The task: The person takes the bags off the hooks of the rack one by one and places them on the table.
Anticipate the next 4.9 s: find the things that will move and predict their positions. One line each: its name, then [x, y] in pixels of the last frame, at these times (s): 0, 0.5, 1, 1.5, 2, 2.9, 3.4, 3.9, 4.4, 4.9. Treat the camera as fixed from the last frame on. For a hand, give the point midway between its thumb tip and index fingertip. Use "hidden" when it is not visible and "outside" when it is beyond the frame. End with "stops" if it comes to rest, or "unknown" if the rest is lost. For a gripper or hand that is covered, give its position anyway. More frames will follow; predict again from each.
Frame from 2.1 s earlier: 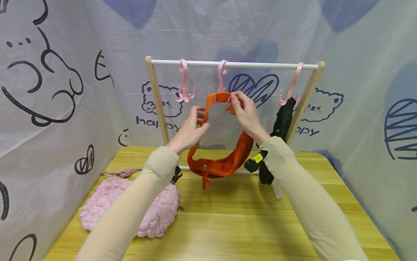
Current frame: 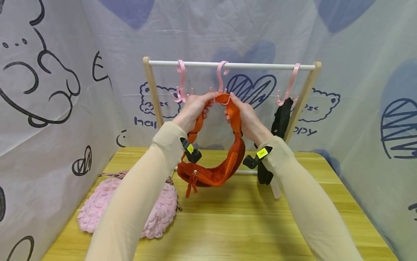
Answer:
orange waist bag: [215, 175] [216, 173] [215, 169] [213, 167] [216, 167] [219, 167] [217, 176] [219, 183] [218, 190] [220, 191]
left hand: [216, 100] [217, 99] [216, 99] [217, 100] [216, 102] [214, 105] [212, 118] [208, 141] [202, 159] [199, 172]
right hand: [225, 99] [225, 100] [224, 100] [223, 102] [225, 100] [223, 103] [223, 110] [220, 116] [221, 119] [221, 120]

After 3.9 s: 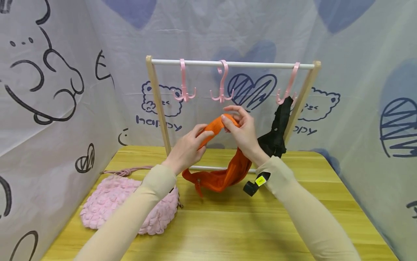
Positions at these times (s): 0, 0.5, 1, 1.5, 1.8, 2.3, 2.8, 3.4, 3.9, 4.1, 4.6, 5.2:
orange waist bag: [220, 181] [219, 187] [220, 189] [220, 189] [221, 189] [223, 189] [225, 190] [217, 188] [211, 189] [209, 189] [203, 183] [206, 177]
left hand: [209, 139] [203, 157] [200, 170] [201, 178] [201, 186] [200, 185] [199, 181] [182, 170] [174, 163] [173, 160] [164, 153] [166, 152]
right hand: [221, 114] [221, 117] [222, 118] [222, 119] [225, 120] [228, 122] [235, 125] [236, 135] [232, 151] [233, 155] [239, 158] [243, 159]

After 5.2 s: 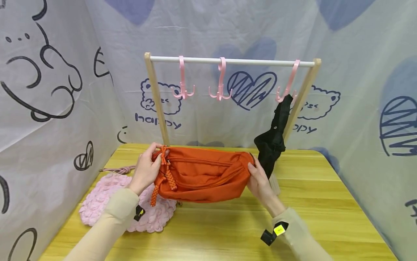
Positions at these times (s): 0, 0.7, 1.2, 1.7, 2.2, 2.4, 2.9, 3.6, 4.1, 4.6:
orange waist bag: [205, 175] [207, 178] [209, 183] [218, 191] [220, 203] [221, 205] [221, 207] stops
left hand: [165, 150] [170, 155] [174, 157] [185, 167] [189, 176] [190, 178] [186, 178] [174, 191] [175, 193] [173, 194]
right hand: [242, 158] [236, 166] [237, 173] [244, 183] [246, 193] [248, 195] [251, 199] [229, 194] [215, 203] [218, 205]

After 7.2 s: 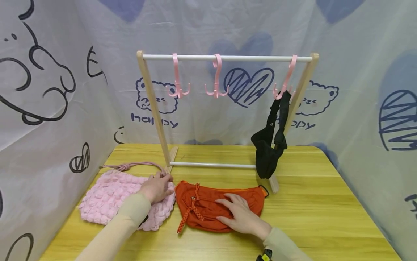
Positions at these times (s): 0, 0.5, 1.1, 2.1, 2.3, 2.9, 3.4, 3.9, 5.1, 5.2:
pink quilted handbag: [126, 200] [122, 202] [118, 203] [122, 204] stops
black shoulder bag: [267, 156] [267, 156] [267, 156] [267, 156] [267, 156] [267, 156] [267, 156] [267, 156] [267, 163] [266, 164]
left hand: [174, 184] [167, 184] [166, 182] [169, 187] [170, 185] [185, 163] [210, 144] [229, 138] [250, 149] [250, 150]
right hand: [214, 204] [212, 205] [208, 205] [214, 205] [215, 204] [233, 176] [260, 151] [290, 140] [272, 148] [270, 148]

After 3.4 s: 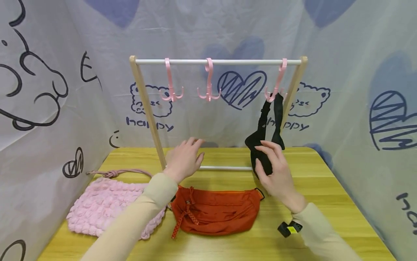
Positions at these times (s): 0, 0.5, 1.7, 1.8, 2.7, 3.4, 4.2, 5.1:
black shoulder bag: [262, 156] [262, 156] [259, 165] [257, 166] [247, 164] [244, 163] [243, 167] [242, 168]
pink multi-prong hook: [278, 83] [278, 83] [278, 83] [277, 83] [264, 82] [258, 83] stops
left hand: [204, 146] [223, 140] [244, 150] [244, 152] [244, 158] [233, 157] [228, 162] [218, 160]
right hand: [253, 153] [282, 141] [266, 149] [264, 150] [250, 150] [254, 146] [272, 123] [260, 101]

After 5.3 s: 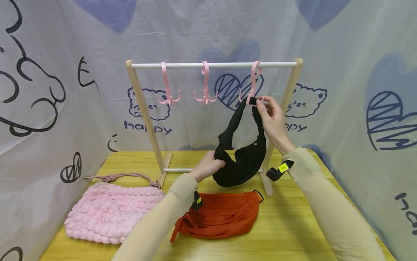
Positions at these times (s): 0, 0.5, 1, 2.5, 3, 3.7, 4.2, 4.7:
left hand: [221, 163] [226, 153] [231, 131] [245, 103] [247, 102] [250, 100] [251, 101] [249, 98]

